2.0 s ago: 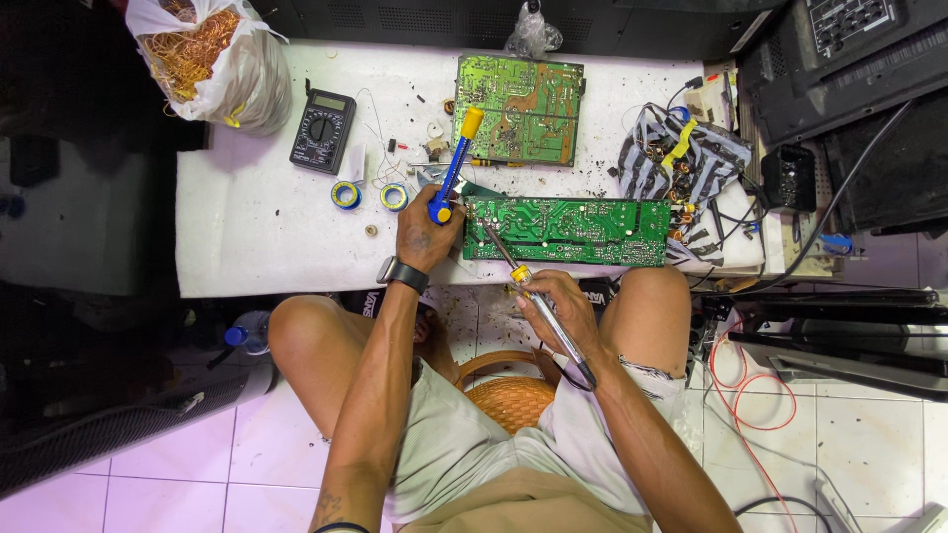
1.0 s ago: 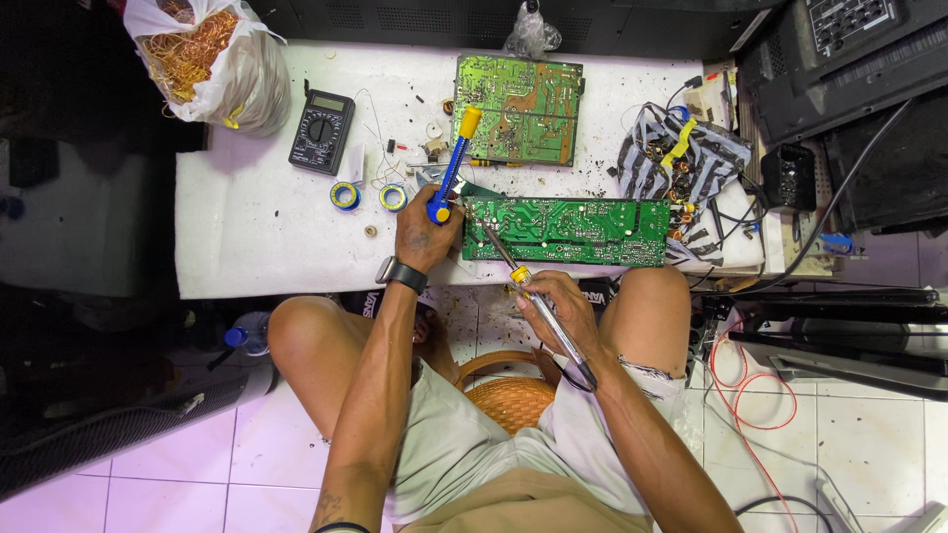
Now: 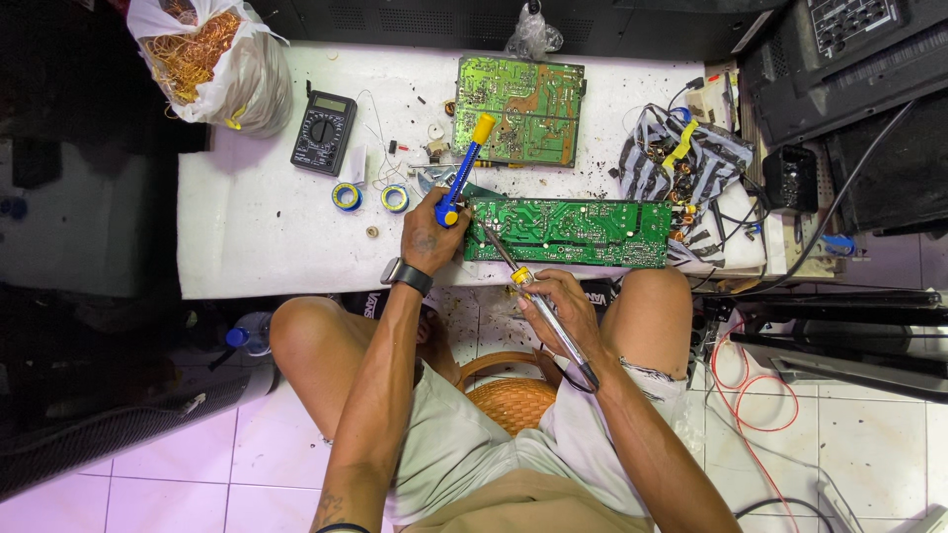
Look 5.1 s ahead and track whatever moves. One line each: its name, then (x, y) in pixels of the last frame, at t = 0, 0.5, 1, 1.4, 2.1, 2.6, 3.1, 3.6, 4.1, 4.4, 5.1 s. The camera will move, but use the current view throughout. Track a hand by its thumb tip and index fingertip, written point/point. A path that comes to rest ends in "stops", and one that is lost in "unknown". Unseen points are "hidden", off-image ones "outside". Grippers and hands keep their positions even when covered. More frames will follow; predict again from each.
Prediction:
blue and yellow desoldering pump: (449, 207) (415, 199) (346, 164) (279, 272) (349, 246) (270, 256) (392, 152) (418, 170) (411, 174) (398, 178) (374, 194)
left hand: (463, 214)/(456, 202) (441, 190)/(429, 182) (368, 176)/(348, 139) (317, 258)/(320, 255) (381, 228)/(367, 228) (315, 243)/(318, 241) (426, 164)/(404, 126) (446, 178)/(420, 150) (440, 184)/(415, 155) (420, 184)/(403, 160) (389, 198)/(384, 177)
right hand: (524, 301)/(528, 290) (525, 303)/(528, 289) (527, 304)/(530, 292) (530, 303)/(533, 291) (530, 302)/(531, 288) (530, 301)/(536, 283) (538, 294)/(543, 274) (536, 294)/(543, 275) (536, 292)/(544, 273) (535, 292)/(541, 273) (533, 294)/(536, 277)

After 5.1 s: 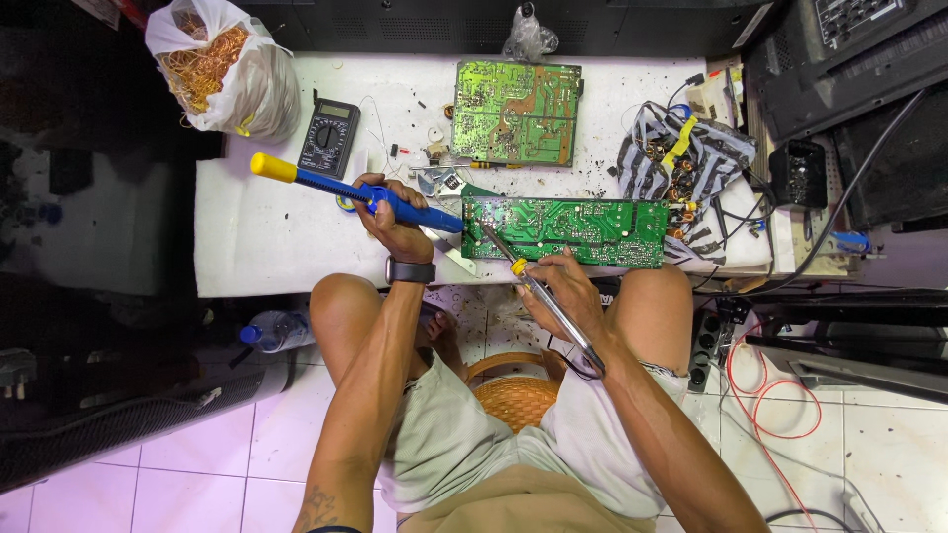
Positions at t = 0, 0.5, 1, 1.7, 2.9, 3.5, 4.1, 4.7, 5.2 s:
blue and yellow desoldering pump: (366, 195) (376, 195) (371, 196) (370, 196) (370, 195) (384, 188) (395, 180) (394, 178) (404, 181)
left hand: (380, 199)/(376, 179) (396, 206)/(390, 181) (391, 205)/(385, 180) (388, 203)/(383, 178) (387, 202)/(383, 177) (404, 193)/(386, 168) (417, 187)/(401, 160) (414, 186)/(400, 158) (426, 195)/(412, 166)

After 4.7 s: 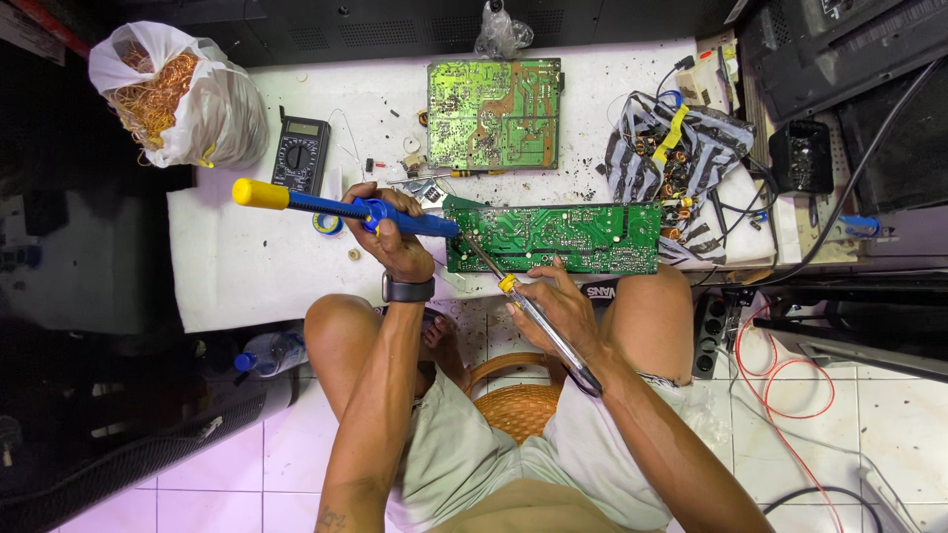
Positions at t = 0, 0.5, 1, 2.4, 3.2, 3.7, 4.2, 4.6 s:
blue and yellow desoldering pump: (363, 212) (373, 215) (432, 263) (453, 498) (488, 453) (373, 237) (399, 219) (397, 217)
soldering iron with clear handle: (529, 308) (529, 307) (544, 315) (591, 504) (577, 437) (635, 317) (557, 325) (545, 327)
left hand: (384, 220)/(368, 188) (397, 229)/(381, 196) (461, 273)/(441, 239) (452, 485)/(477, 465) (557, 453)/(562, 445) (402, 255)/(394, 235) (418, 227)/(398, 209) (420, 223)/(395, 204)
right hand: (513, 308)/(517, 292) (513, 307)/(517, 290) (523, 319)/(532, 300) (599, 525)/(584, 478) (575, 446)/(568, 409) (624, 313)/(635, 291) (541, 325)/(552, 304) (528, 327)/(538, 311)

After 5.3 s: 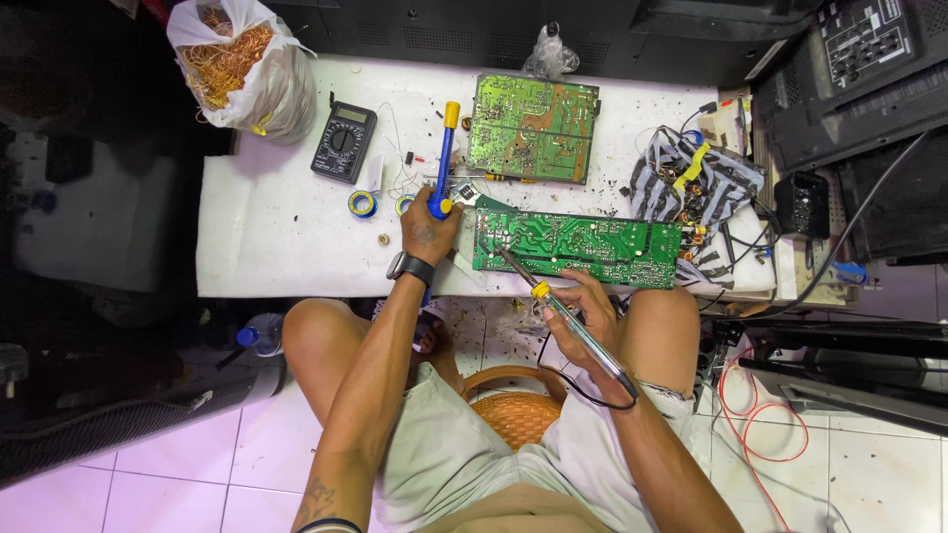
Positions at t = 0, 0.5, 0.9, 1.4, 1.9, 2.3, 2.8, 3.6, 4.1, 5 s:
blue and yellow desoldering pump: (440, 201) (437, 212) (449, 218) (450, 218) (451, 216) (452, 218) (455, 218) (459, 220) stops
left hand: (460, 206)/(442, 194) (459, 224)/(452, 211) (467, 228)/(460, 216) (470, 227)/(462, 216) (471, 226)/(462, 215) (473, 227)/(464, 215) (474, 228)/(466, 215) (476, 232)/(469, 220) stops

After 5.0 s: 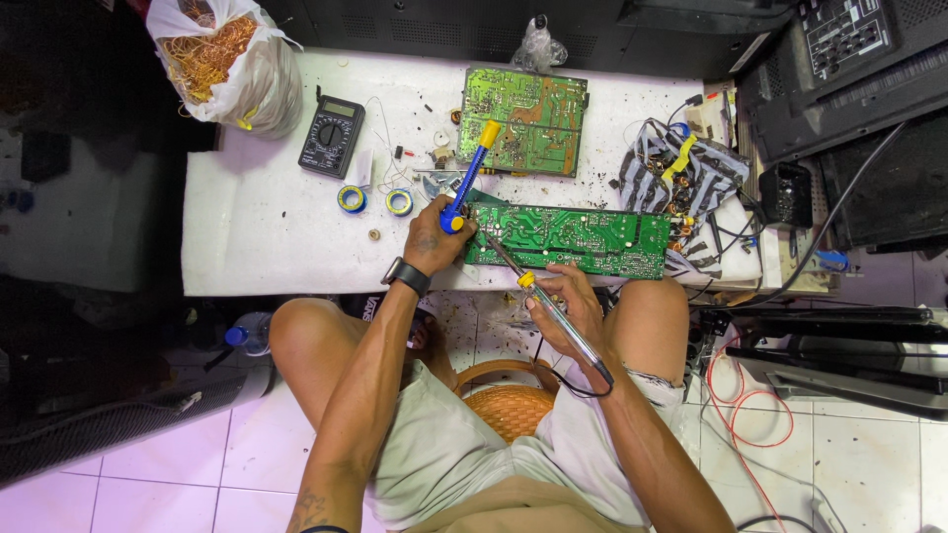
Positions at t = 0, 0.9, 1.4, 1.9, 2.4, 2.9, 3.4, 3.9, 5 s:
right hand: (532, 302)/(540, 287) (532, 303)/(540, 287) (532, 303)/(540, 287) (533, 300)/(542, 286) (530, 305)/(536, 290) stops

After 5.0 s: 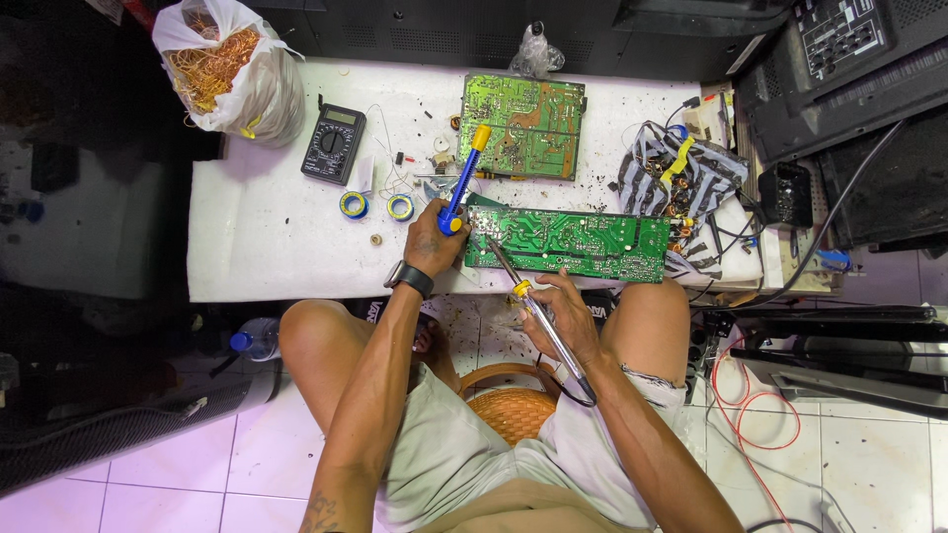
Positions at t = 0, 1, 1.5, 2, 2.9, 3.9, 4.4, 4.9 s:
soldering iron with clear handle: (539, 314) (538, 312) (540, 308) (546, 300) (540, 291) stops
right hand: (524, 314)/(531, 297) (525, 309)/(534, 293) (528, 306)/(536, 291) (533, 299)/(541, 284) (526, 289)/(540, 277) stops

